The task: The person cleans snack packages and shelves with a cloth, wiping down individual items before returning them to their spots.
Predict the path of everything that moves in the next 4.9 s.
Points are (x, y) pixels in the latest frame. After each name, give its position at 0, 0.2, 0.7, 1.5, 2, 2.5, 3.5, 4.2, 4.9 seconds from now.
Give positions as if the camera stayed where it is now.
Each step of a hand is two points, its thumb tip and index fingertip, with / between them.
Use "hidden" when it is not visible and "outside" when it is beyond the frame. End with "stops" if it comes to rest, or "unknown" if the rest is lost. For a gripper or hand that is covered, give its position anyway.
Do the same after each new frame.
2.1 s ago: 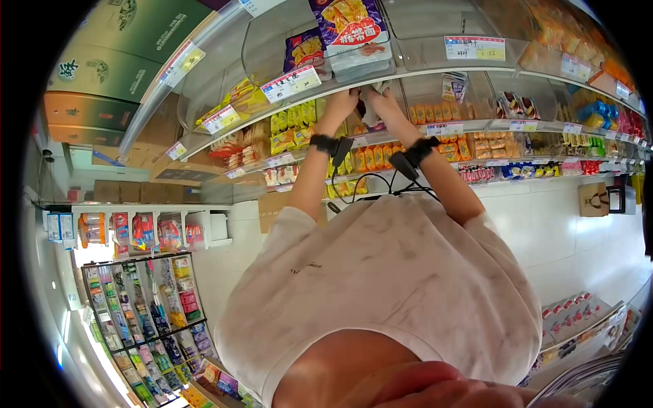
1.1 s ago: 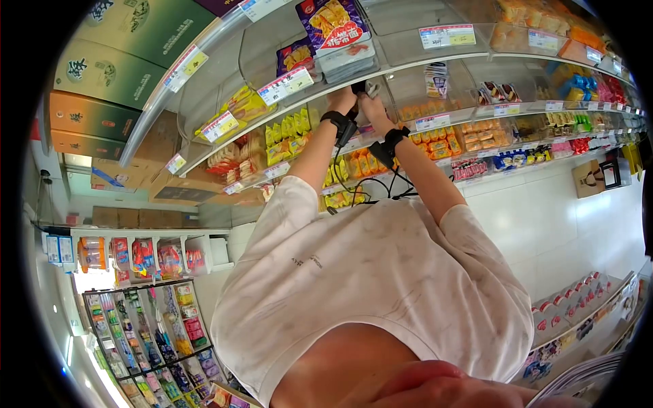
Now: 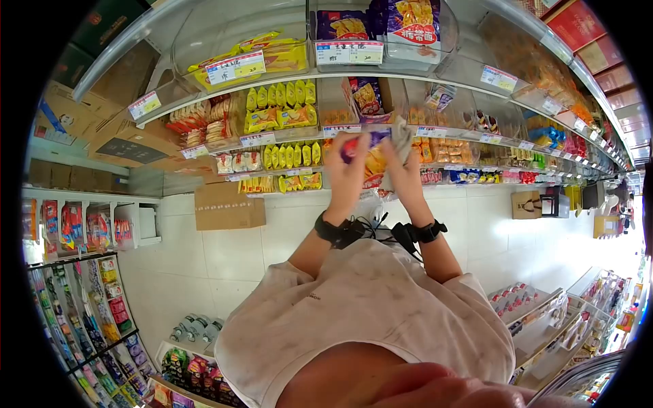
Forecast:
grey cleaning cloth: (401, 139) (393, 158) (497, 166) (528, 236) (477, 231) (427, 284) (384, 268) (495, 248) (523, 221)
purple snack packet: (369, 158) (361, 159) (473, 155) (529, 206) (456, 260) (382, 303) (351, 290) (433, 269) (500, 234)
left hand: (365, 137)/(362, 140) (350, 132)/(348, 132) (474, 178)/(453, 140) (520, 231)/(512, 200) (462, 274)/(455, 250) (377, 299)/(377, 285) (353, 301)/(359, 282) (440, 269)/(430, 255) (500, 219)/(489, 219)
right hand: (381, 148)/(380, 146) (376, 168)/(384, 148) (489, 169)/(489, 161) (530, 257)/(531, 219) (485, 239)/(464, 221) (406, 293)/(402, 279) (370, 285)/(375, 259) (489, 250)/(479, 238) (529, 224)/(508, 210)

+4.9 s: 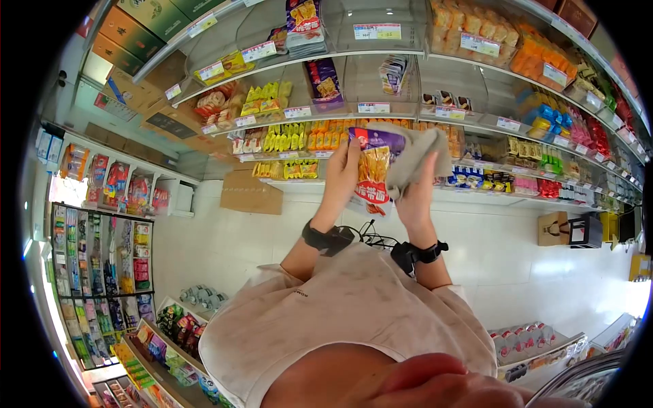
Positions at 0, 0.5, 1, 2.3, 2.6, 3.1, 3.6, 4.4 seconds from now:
grey cleaning cloth: (416, 156) (366, 155) (296, 127) (303, 115) (310, 114) (304, 106) (281, 46) (282, 37)
purple snack packet: (374, 167) (342, 161) (317, 111) (292, 96) (303, 113) (296, 91) (285, 21) (302, 16)
left hand: (357, 141)/(364, 153) (321, 134)/(330, 149) (305, 143)/(315, 135) (255, 114)/(264, 117) (262, 134)/(270, 130) (260, 101)/(265, 99) (264, 27)/(272, 29) (260, 55)/(265, 50)
right hand: (414, 154)/(395, 145) (360, 157)/(365, 132) (305, 141)/(294, 107) (297, 109)/(303, 106) (301, 113)/(317, 101) (295, 113)/(307, 97) (282, 50)/(278, 27) (288, 45)/(282, 26)

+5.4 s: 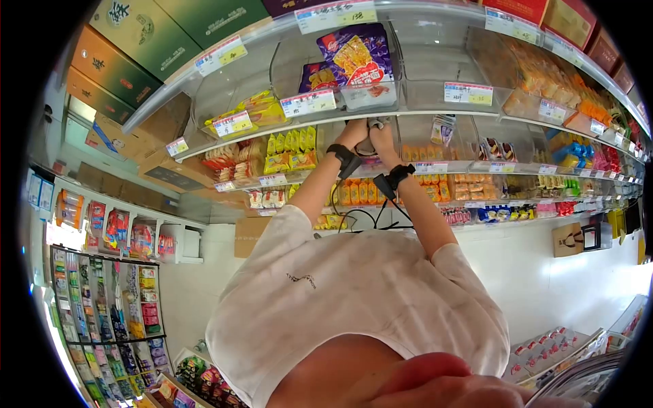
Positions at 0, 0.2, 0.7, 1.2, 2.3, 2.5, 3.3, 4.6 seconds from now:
grey cleaning cloth: (373, 135) (372, 135) (388, 137) (364, 164) (393, 245) (432, 265) (505, 252) (386, 315)
purple snack packet: hidden hidden (365, 138) (350, 189) (353, 231) (398, 247) (496, 274) (374, 282)
left hand: (373, 124)/(372, 116) (371, 123)/(370, 113) (365, 125)/(366, 116) (336, 163)/(336, 154) (331, 209)/(316, 193) (392, 227)/(370, 203) (513, 301)/(510, 276) (353, 297)/(380, 286)
right hand: (373, 123)/(371, 120) (370, 123)/(368, 121) (394, 132)/(392, 123) (360, 166)/(358, 155) (386, 250)/(391, 225) (427, 265)/(432, 242) (507, 259)/(500, 243) (383, 310)/(388, 286)

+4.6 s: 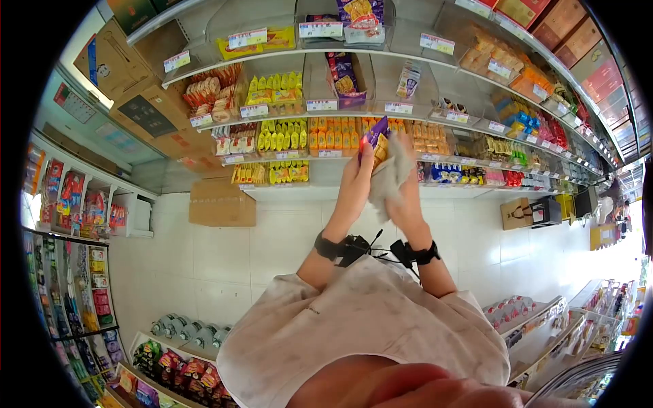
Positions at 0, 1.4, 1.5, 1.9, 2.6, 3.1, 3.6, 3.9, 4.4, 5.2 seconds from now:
grey cleaning cloth: (391, 175) (415, 135) (426, 125) (438, 107) (391, 89) (389, 44) (368, 20) (361, 28) (367, 25) (399, 64)
purple snack packet: (377, 145) (404, 106) (416, 105) (429, 74) (340, 46) (364, 19) outside outside (379, 1) (359, 3)
left hand: (367, 145)/(381, 152) (386, 86)/(394, 103) (407, 84)/(406, 100) (417, 71)/(419, 84) (345, 57)/(345, 57) (349, 33)/(337, 16) (351, 6)/outside outside outside/(361, 1) (341, 5)/(340, 8)
right hand: (388, 171)/(392, 142) (412, 132)/(415, 114) (424, 122)/(426, 109) (441, 102)/(439, 94) (389, 86)/(398, 77) (379, 43)/(383, 35) (367, 25)/(368, 7) (373, 30)/(370, 17) (376, 31)/(373, 15) (388, 64)/(396, 54)

